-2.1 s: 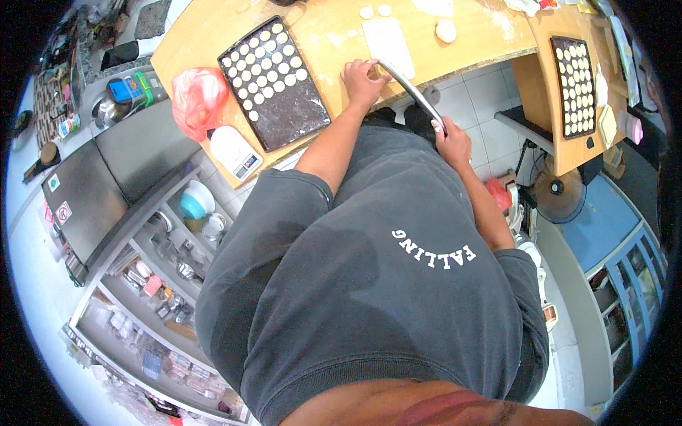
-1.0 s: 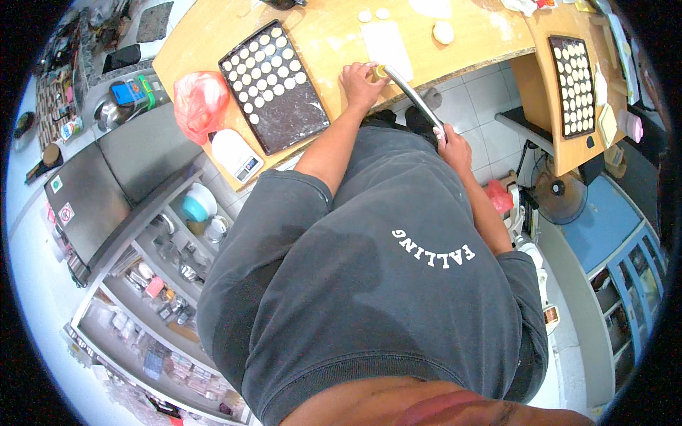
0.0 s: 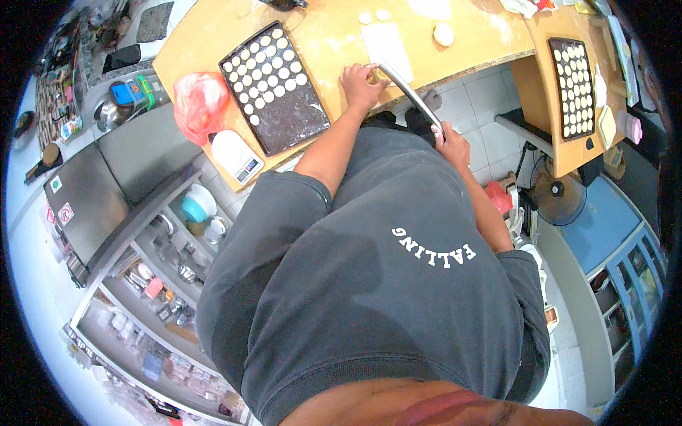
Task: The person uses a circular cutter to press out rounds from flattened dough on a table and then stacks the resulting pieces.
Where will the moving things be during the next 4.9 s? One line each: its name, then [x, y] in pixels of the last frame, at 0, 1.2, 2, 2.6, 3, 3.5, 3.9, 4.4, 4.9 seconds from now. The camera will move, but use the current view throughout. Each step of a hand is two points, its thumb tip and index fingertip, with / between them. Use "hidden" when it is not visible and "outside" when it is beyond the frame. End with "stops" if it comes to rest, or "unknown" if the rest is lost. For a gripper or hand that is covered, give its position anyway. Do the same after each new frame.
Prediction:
metal rolling pin: [413, 96] [417, 98] [417, 97] [419, 92] [453, 65] [449, 47] [450, 50] [457, 49] [457, 52]
small yellow circular cutter: [379, 73] [379, 75] [378, 73] [378, 74] [380, 74] [377, 80] [392, 73] stops
left hand: [388, 83]/[378, 70] [388, 83]/[378, 71] [388, 83]/[378, 70] [387, 84]/[376, 70] [389, 81]/[380, 69] [385, 85]/[372, 74] [401, 78]/[388, 67] stops
right hand: [433, 128]/[443, 130] [434, 130]/[443, 133] [439, 129]/[446, 130] [443, 121]/[452, 123] [474, 99]/[478, 97] [479, 77]/[480, 73] [481, 77]/[483, 73] [487, 78]/[488, 72] [487, 81]/[489, 76]

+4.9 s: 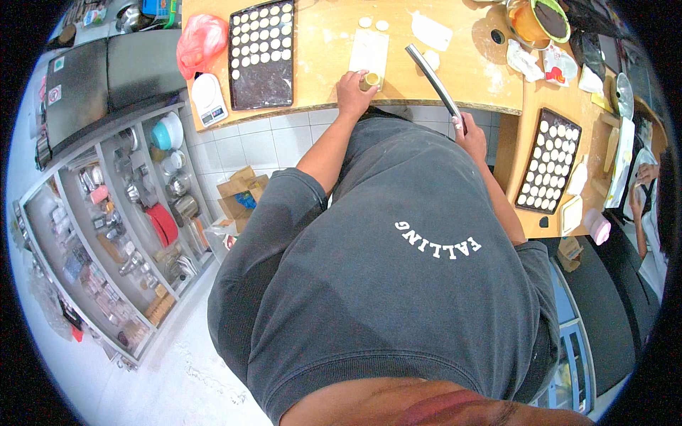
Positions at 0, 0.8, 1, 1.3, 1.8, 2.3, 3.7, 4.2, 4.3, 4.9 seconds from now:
metal rolling pin: [438, 84] [404, 71] [397, 72] [394, 80] [412, 67] [391, 91] [395, 98] stops
right hand: [455, 120]/[460, 117] [430, 106]/[436, 98] [423, 110]/[427, 101] [423, 112]/[427, 104] [426, 102]/[435, 102] [412, 115]/[418, 114] [417, 121]/[423, 123] stops

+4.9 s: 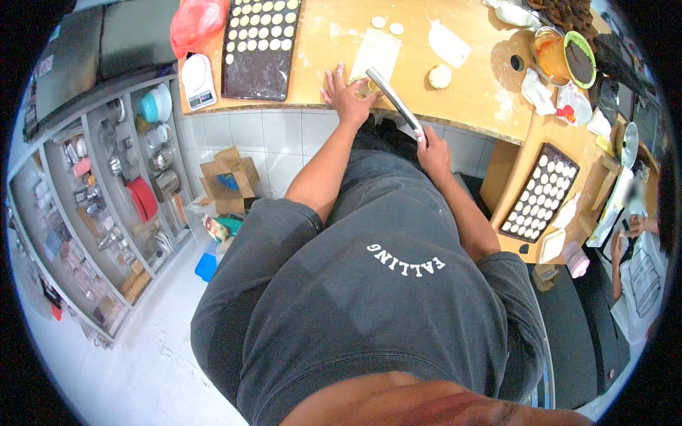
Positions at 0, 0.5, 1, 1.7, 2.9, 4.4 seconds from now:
metal rolling pin: [399, 103] [395, 105] [397, 106] [386, 116] [447, 42] [480, 54]
small yellow circular cutter: [362, 91] [365, 88] [376, 84] [376, 85] [338, 60] [338, 60]
left hand: [380, 94]/[368, 83] [380, 95]/[363, 76] [377, 96]/[375, 76] [374, 96]/[374, 81] [355, 95]/[341, 85] [339, 81]/[325, 52]
right hand: [418, 133]/[424, 135] [414, 136]/[419, 136] [404, 143]/[409, 145] [382, 150]/[385, 155] [447, 79]/[458, 64] [441, 70]/[446, 61]

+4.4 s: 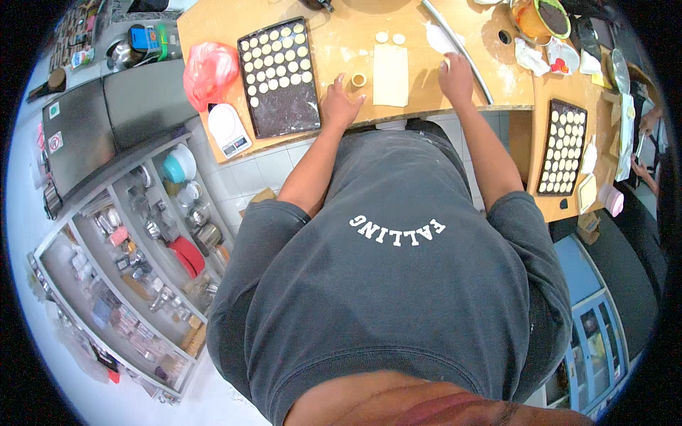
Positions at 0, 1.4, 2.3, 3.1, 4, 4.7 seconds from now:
white plastic dough scraper: [439, 39] [438, 25] [406, 45] [402, 42] stops
left hand: [362, 99]/[340, 76] [364, 109]/[344, 97] [352, 102]/[342, 62] [360, 104]/[347, 61] unknown
right hand: [446, 65]/[447, 56] [442, 37]/[443, 25] [406, 56]/[415, 44] [401, 54]/[410, 38] [399, 52]/[407, 37] [401, 59]/[407, 42]

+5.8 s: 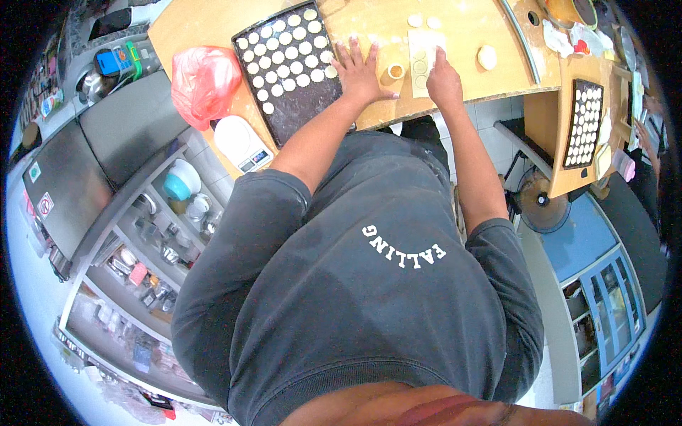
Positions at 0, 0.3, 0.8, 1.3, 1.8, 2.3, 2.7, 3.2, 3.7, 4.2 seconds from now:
white plastic dough scraper: [433, 53] [434, 63] [434, 80] [434, 95] [443, 107] [482, 60] [473, 38] stops
right hand: [437, 69]/[439, 49] [437, 76]/[440, 57] [437, 90]/[438, 71] [437, 103]/[439, 85] [447, 114]/[450, 98] [479, 58]/[486, 46] [466, 58]/[468, 46] [436, 89]/[436, 95] [433, 87]/[441, 94] [440, 87]/[443, 92]

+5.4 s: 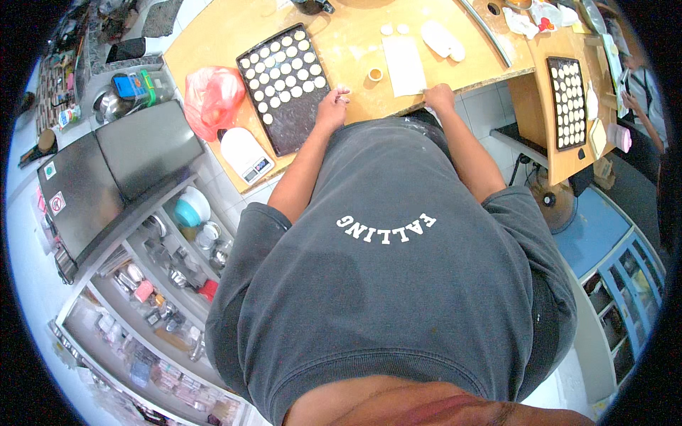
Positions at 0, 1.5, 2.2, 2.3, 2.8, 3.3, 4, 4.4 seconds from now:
white plastic dough scraper: [439, 38] [439, 38] [439, 38] [441, 38] [445, 41] [440, 98] stops
left hand: [342, 99]/[347, 93] [344, 100]/[346, 94] [351, 97]/[353, 93] [354, 98]/[355, 93] [388, 104]/[386, 99] [413, 102]/[415, 95] stops
right hand: [425, 90]/[431, 94] [426, 87]/[426, 94] [436, 72]/[445, 74] [444, 59]/[455, 56] [445, 49]/[450, 46] [443, 100]/[444, 98] stops

